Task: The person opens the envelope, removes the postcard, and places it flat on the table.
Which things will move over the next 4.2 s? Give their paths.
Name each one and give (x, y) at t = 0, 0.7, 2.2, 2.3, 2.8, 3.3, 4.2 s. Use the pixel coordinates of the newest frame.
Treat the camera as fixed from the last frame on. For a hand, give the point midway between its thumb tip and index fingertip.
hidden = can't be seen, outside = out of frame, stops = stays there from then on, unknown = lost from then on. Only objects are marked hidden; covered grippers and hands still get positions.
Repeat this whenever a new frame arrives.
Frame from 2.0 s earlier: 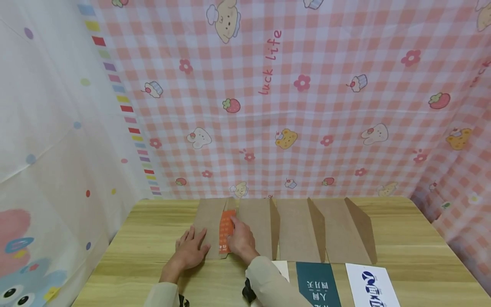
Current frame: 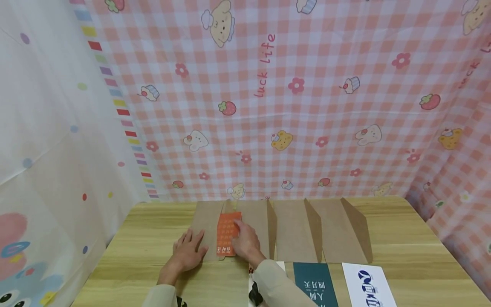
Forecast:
orange postcard: (228, 234) (229, 235) (232, 234) (232, 234) (233, 234) (236, 235) (233, 250)
right hand: (233, 225) (235, 227) (238, 227) (238, 227) (239, 227) (241, 228) (238, 243)

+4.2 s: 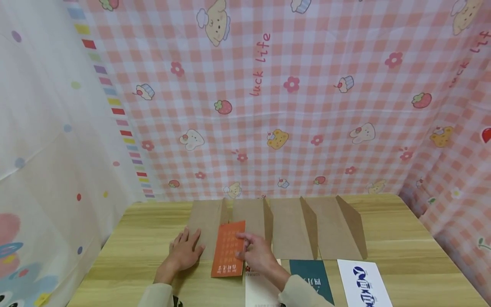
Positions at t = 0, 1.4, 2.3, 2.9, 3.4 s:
orange postcard: (229, 249) (223, 279) (221, 286) (220, 287) hidden
right hand: (235, 241) (230, 271) (228, 282) (228, 283) unknown

